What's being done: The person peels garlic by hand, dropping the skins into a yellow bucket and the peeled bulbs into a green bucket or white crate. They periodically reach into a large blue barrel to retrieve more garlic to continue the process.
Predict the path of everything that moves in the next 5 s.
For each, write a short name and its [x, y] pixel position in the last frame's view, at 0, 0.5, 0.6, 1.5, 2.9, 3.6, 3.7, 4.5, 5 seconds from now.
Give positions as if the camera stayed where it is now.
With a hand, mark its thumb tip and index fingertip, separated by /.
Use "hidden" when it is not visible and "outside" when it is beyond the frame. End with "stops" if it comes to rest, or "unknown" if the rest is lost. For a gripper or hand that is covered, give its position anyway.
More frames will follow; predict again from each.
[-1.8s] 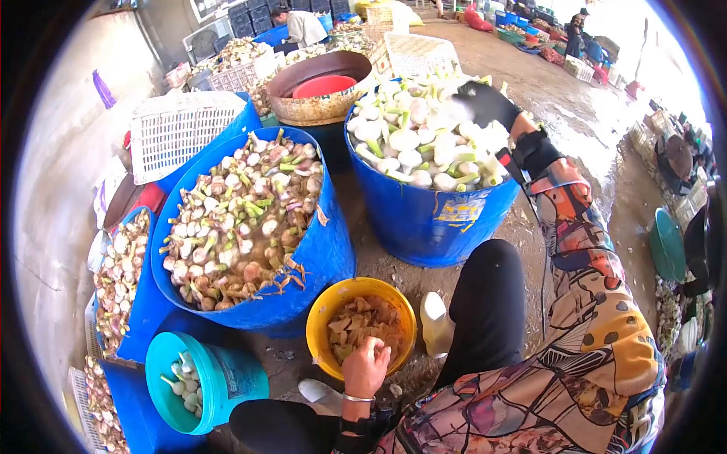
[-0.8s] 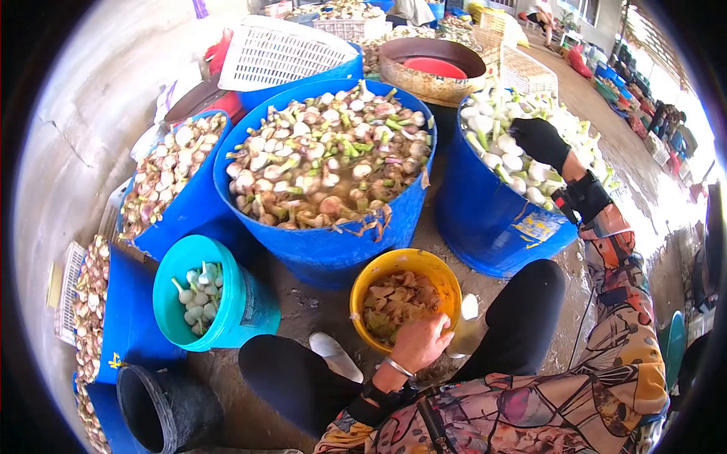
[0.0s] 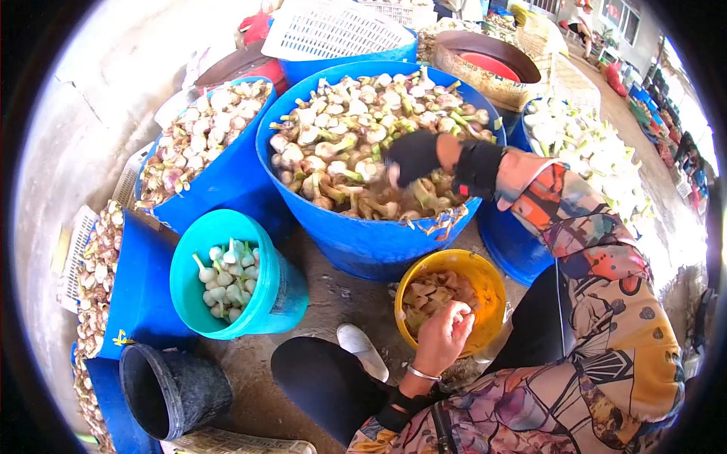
garlic bulb with stalk: [394, 174] [464, 298] [455, 301] [461, 309] [465, 308] [468, 315] [474, 324] [476, 327] [462, 323]
left hand: [470, 318]/[465, 310] [480, 311]/[458, 279] [473, 309]/[452, 288] [474, 320]/[456, 295] [455, 310]/[465, 311] [473, 318]/[464, 298] [481, 328]/[474, 305] [486, 339]/[473, 308] [448, 309]/[465, 305]
right hand: [403, 185]/[404, 171] [470, 275]/[456, 280] [471, 285]/[458, 284] [481, 304]/[465, 296] [473, 296]/[464, 291] [490, 271]/[480, 273] [501, 251]/[494, 254] [488, 314]/[484, 311] [498, 324]/[484, 321]

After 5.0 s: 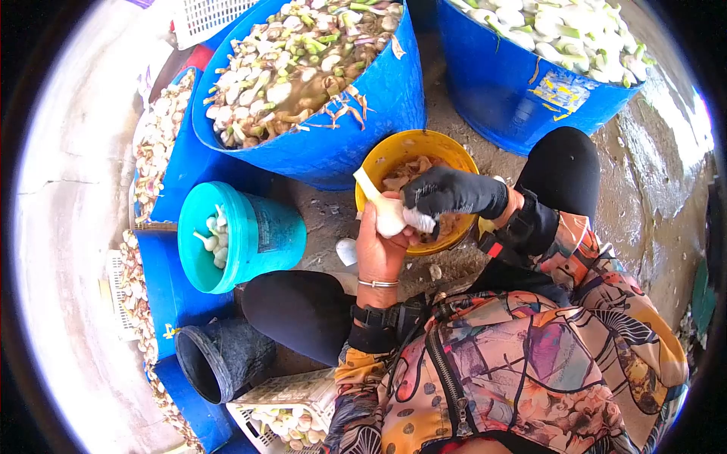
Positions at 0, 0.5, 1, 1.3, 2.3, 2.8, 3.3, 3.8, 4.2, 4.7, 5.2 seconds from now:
garlic bulb with stalk: [389, 216] [377, 229] [365, 209] [378, 195] [376, 196] [372, 198] [383, 199] [352, 218] [297, 226] hidden hidden
left hand: [362, 204]/[389, 194] [351, 216]/[371, 207] [337, 211]/[345, 195] [360, 199]/[365, 183] [365, 202]/[360, 188] [358, 203]/[355, 191] [369, 204]/[365, 193] [332, 221]/[341, 201] [278, 227]/[293, 211] [294, 201]/[299, 193] [298, 194]/[304, 187]
right hand: [423, 210]/[409, 209] [436, 175]/[424, 172] [405, 203]/[403, 182] [393, 210]/[393, 190] [394, 190]/[396, 184] [387, 209]/[388, 192] [397, 186]/[400, 178] [428, 180]/[424, 172] [394, 166]/[389, 160] [307, 59]/[292, 57] [286, 100]/[269, 97]

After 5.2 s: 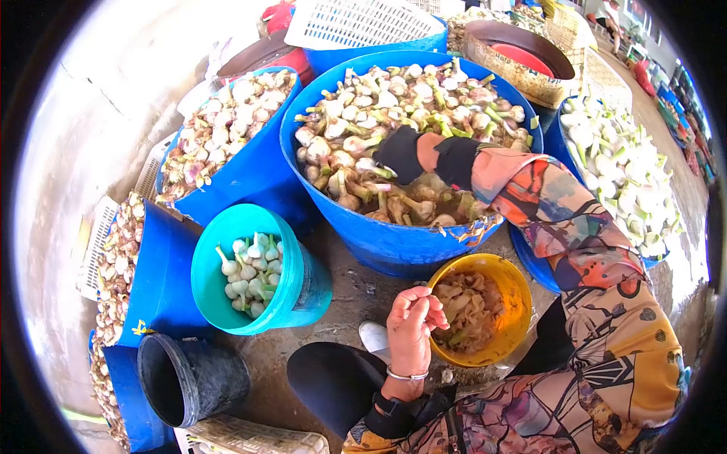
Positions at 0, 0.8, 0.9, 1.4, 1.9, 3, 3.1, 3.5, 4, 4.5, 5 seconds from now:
garlic bulb with stalk: hidden [485, 321] [486, 324] [484, 333] [495, 335] [486, 335] [492, 339] [500, 348] [513, 334] [494, 346] [493, 348]
left hand: [422, 298]/[426, 291] [492, 330]/[486, 312] [495, 334]/[484, 313] [493, 342]/[479, 317] [498, 342]/[491, 321] [493, 334]/[484, 323] [500, 336]/[491, 324] [496, 354]/[499, 321] [521, 346]/[515, 311] [502, 359]/[495, 327] [500, 358]/[495, 333]
right hand: [405, 176]/[386, 161] [527, 319]/[524, 299] [530, 322]/[522, 308] [507, 331]/[497, 321] [513, 323]/[504, 320] [508, 332]/[508, 325] [506, 338]/[505, 326] [532, 310]/[516, 301] [527, 275]/[520, 276] [511, 314]/[505, 293] [515, 346]/[507, 339]

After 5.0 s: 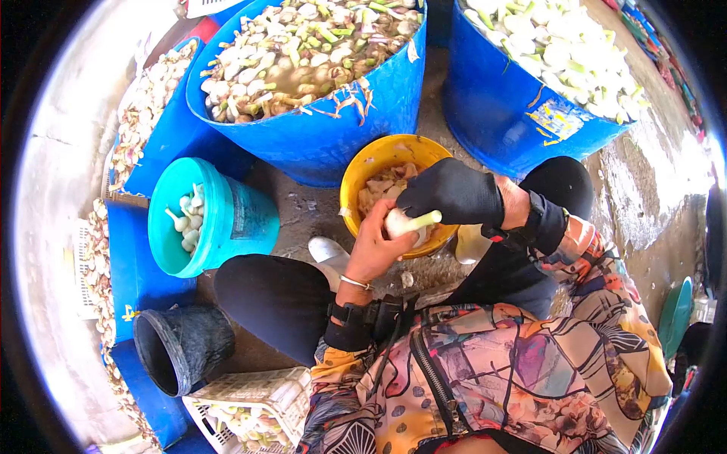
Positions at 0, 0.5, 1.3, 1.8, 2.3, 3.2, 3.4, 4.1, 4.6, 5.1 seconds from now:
garlic bulb with stalk: [402, 224] [400, 226] [409, 227] [420, 220] [409, 203] [375, 196] [378, 197] [373, 194] [380, 192] [394, 191]
left hand: [413, 234]/[403, 207] [393, 230]/[403, 203] [399, 226]/[412, 206] [425, 231]/[421, 199] [415, 213]/[396, 179] [353, 193]/[368, 177] [355, 191]/[370, 178] [364, 194]/[362, 175] [385, 196]/[377, 177] [394, 208]/[393, 191]
right hand: [425, 216]/[410, 208] [416, 203]/[418, 197] [418, 199]/[415, 196] [423, 193]/[424, 186] [405, 171]/[408, 172] [413, 172]/[400, 133] [398, 198]/[396, 185] [415, 178]/[398, 162] [405, 189]/[404, 181] [408, 177]/[410, 172]

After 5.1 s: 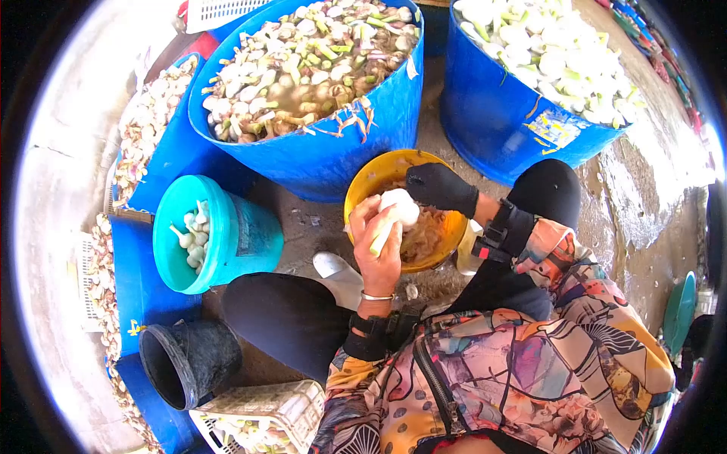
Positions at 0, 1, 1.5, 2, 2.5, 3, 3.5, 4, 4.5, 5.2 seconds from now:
garlic bulb with stalk: [398, 209] [382, 223] [366, 228] [377, 220] [379, 219] [355, 213] [360, 213] [376, 217] [357, 217] [522, 93]
left hand: [399, 225]/[396, 209] [366, 211]/[385, 203] [347, 212]/[370, 209] [359, 207]/[372, 198] [358, 206]/[375, 195] [339, 207]/[358, 195] [342, 208]/[360, 196] [356, 211]/[369, 200] [331, 212]/[351, 203] [439, 194]/[433, 177]
right hand: [410, 193]/[412, 187] [409, 198]/[406, 185] [393, 209]/[378, 186] [403, 239]/[397, 237] [392, 221]/[383, 207] [381, 221]/[390, 210] [407, 196]/[397, 173] [403, 219]/[400, 216] [422, 194]/[408, 184] [518, 110]/[524, 73]

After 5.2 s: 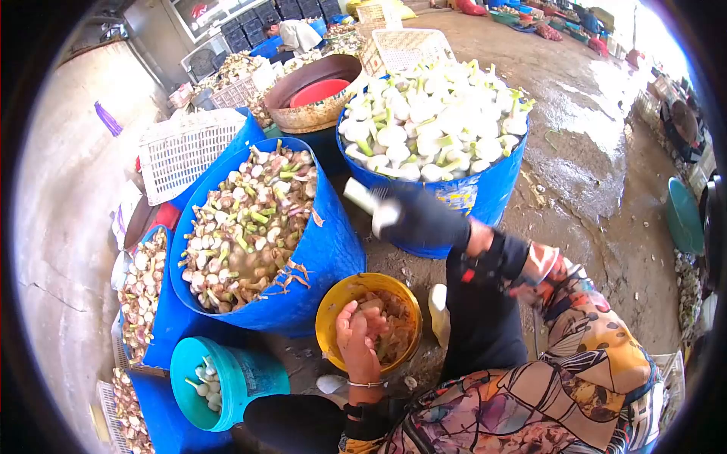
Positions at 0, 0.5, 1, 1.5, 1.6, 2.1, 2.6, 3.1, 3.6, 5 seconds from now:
purple-streaked garlic bulb: hidden hidden hidden hidden [268, 202] [323, 330] [336, 329] [339, 329] [345, 330] [350, 334]
left hand: [359, 316]/[355, 303] [380, 323]/[385, 319] [352, 335]/[356, 330] [326, 336]/[328, 330] [327, 336]/[329, 331] [325, 336]/[323, 315] [349, 330]/[328, 317] [340, 333]/[339, 318] [328, 335]/[347, 323] [335, 343]/[349, 331]
right hand: [385, 229]/[379, 193] [406, 168]/[400, 154] [324, 171]/[312, 164] [274, 203]/[270, 196] [258, 188]/[257, 182] [313, 298]/[304, 298] [352, 323]/[337, 314] [355, 321]/[341, 315] [356, 317]/[346, 315] [350, 315]/[344, 317]

